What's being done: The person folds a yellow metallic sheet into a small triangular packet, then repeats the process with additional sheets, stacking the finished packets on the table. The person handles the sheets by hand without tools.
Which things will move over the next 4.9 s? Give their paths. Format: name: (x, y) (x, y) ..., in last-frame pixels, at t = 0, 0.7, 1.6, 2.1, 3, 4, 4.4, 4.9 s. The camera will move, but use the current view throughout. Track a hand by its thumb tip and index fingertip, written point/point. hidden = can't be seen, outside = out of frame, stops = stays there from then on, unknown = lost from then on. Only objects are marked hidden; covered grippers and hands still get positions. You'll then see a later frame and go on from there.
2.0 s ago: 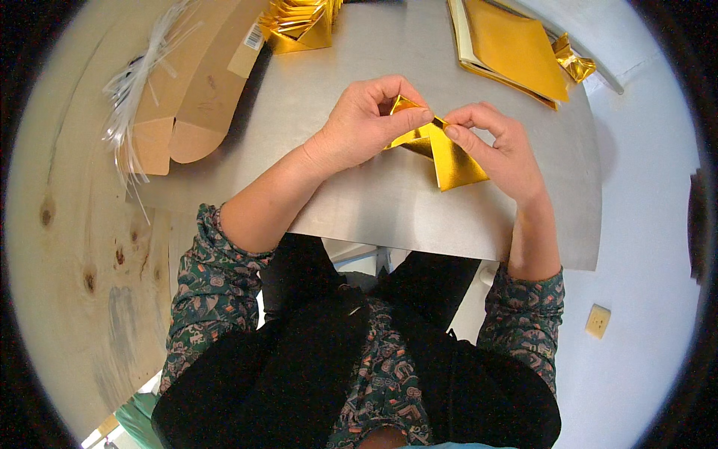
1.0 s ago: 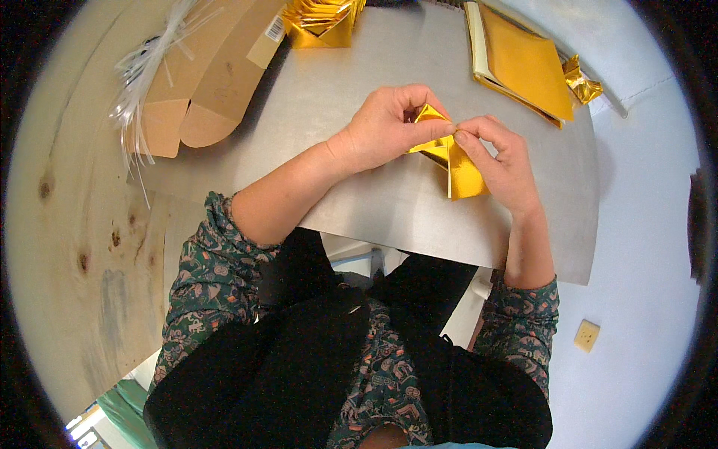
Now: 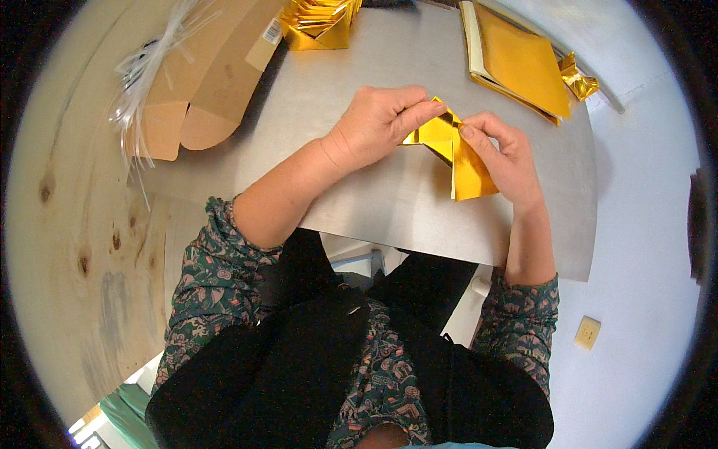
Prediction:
folded gold foil sheet: (452, 144) (456, 138) (445, 158) (441, 151) (447, 91) (455, 103) (447, 99) (449, 97)
left hand: (439, 107)/(427, 117) (435, 115)/(422, 130) (442, 133)/(438, 133) (437, 123)/(432, 126) (451, 113)/(457, 121) (442, 103)/(441, 115) (432, 93)/(425, 107) (438, 101)/(435, 106)
right hand: (465, 131)/(462, 136) (468, 127)/(465, 134) (452, 139)/(453, 143) (457, 139)/(459, 142) (460, 125)/(463, 110) (465, 117)/(464, 121) (468, 129)/(461, 97) (467, 137)/(454, 115)

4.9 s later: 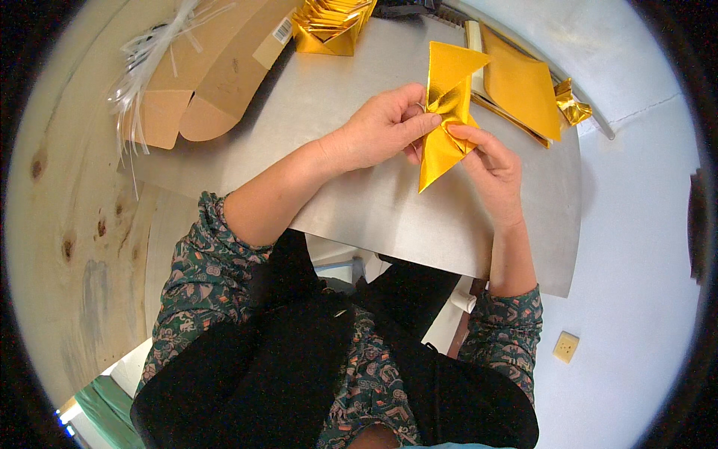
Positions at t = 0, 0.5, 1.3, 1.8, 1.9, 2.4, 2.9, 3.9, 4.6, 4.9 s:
folded gold foil sheet: (449, 113) (461, 109) (475, 102) (471, 96) (469, 91) (457, 102) (444, 112) stops
left hand: (438, 117)/(435, 121) (442, 120)/(446, 122) (433, 132)/(446, 113) (436, 134)/(438, 129) (440, 137)/(442, 128) (439, 130)/(431, 108) (435, 119)/(434, 127) stops
right hand: (462, 153)/(452, 131) (470, 147)/(467, 132) (479, 142)/(477, 127) (475, 143)/(474, 130) (473, 144)/(472, 130) (464, 141)/(459, 136) (461, 141)/(457, 140) (466, 132)/(454, 135) (462, 136)/(453, 138) (462, 137)/(452, 137)

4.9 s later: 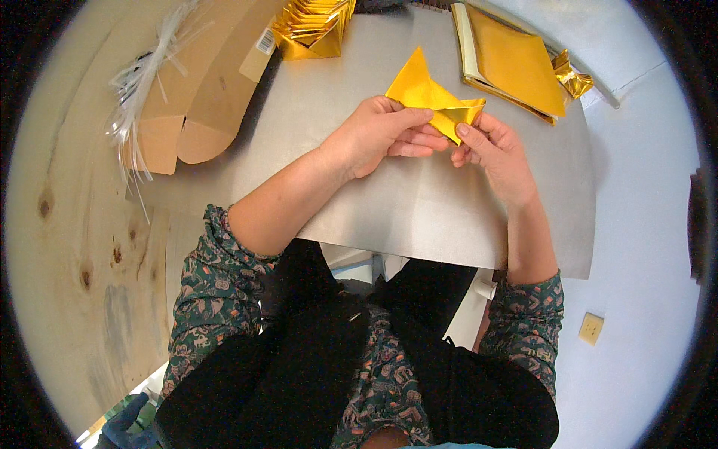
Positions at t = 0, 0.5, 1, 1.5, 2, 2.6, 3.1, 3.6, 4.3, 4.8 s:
left hand: (428, 109)/(435, 112) (430, 111)/(438, 118) (431, 112)/(440, 122) (433, 117)/(442, 122) (435, 115)/(445, 124) (431, 107)/(441, 121) stops
right hand: (461, 125)/(451, 126) (470, 115)/(457, 121) (480, 108)/(460, 116) (478, 109)/(462, 118) (479, 110)/(464, 117) (475, 112)/(461, 118) (460, 127)/(453, 126) (458, 126)/(453, 127) (473, 113)/(461, 121) (478, 110)/(462, 120)

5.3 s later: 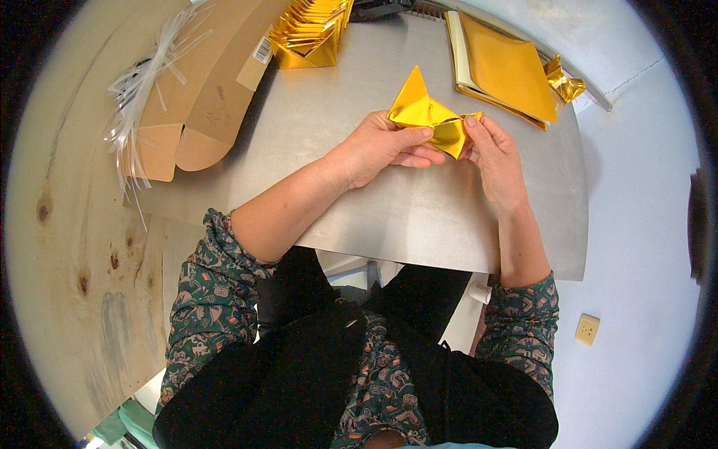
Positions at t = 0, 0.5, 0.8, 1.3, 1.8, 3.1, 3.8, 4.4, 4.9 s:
right hand: (471, 116)/(456, 128) (471, 117)/(463, 125) (472, 117)/(464, 124) (473, 119)/(464, 124) (476, 118)/(465, 124) (469, 126)/(466, 139) (455, 133)/(454, 138) (453, 136)/(451, 140) (453, 142)/(450, 145)

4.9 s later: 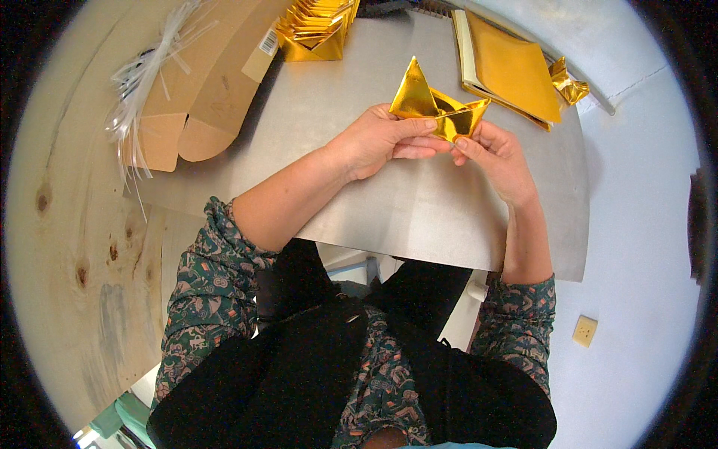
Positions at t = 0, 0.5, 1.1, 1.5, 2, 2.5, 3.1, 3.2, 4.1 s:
folded gold foil sheet: (435, 108) (432, 105) (436, 115) (437, 116) (438, 121) (433, 118) (437, 129) (437, 129) (447, 117)
left hand: (431, 119)/(439, 117) (427, 117)/(433, 115) (430, 127)/(438, 125) (432, 126)/(440, 127) (432, 130)/(439, 131) (432, 127)/(434, 132) (429, 109)/(431, 131) (429, 109)/(431, 131) (433, 107)/(435, 124)
right hand: (458, 140)/(455, 142) (471, 127)/(461, 126) (478, 122)/(467, 123) (478, 120)/(470, 126) (486, 122)/(477, 133) (449, 145)/(454, 123) (435, 152)/(447, 134) (435, 152)/(447, 135) (444, 140)/(453, 140)

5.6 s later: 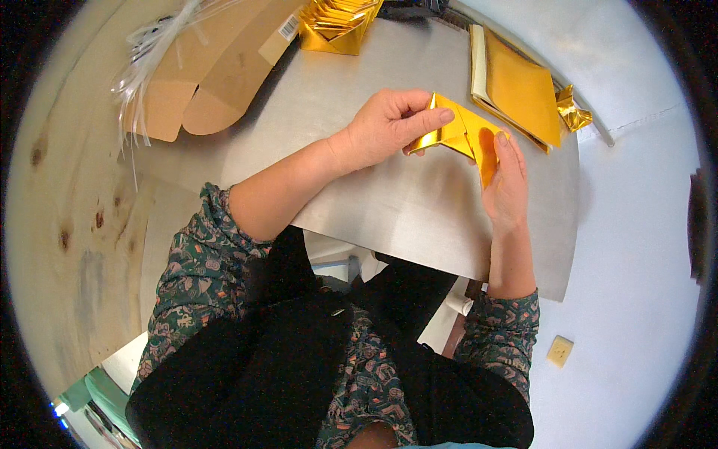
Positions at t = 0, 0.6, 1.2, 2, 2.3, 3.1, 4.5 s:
folded gold foil sheet: (464, 134) (464, 142) (459, 155) (456, 157) (455, 156) (451, 159) (445, 158)
left hand: (449, 114)/(441, 133) (451, 129)/(432, 140) (442, 157)/(429, 153) (453, 150)/(448, 152) (447, 152)/(443, 147) (451, 138)/(442, 141) (446, 124)/(427, 133)
right hand: (497, 134)/(483, 127) (490, 136)/(478, 140) (457, 158)/(462, 151) (459, 156)/(459, 153) (459, 158)/(458, 155) (455, 160)/(458, 159) (454, 158)/(456, 163)

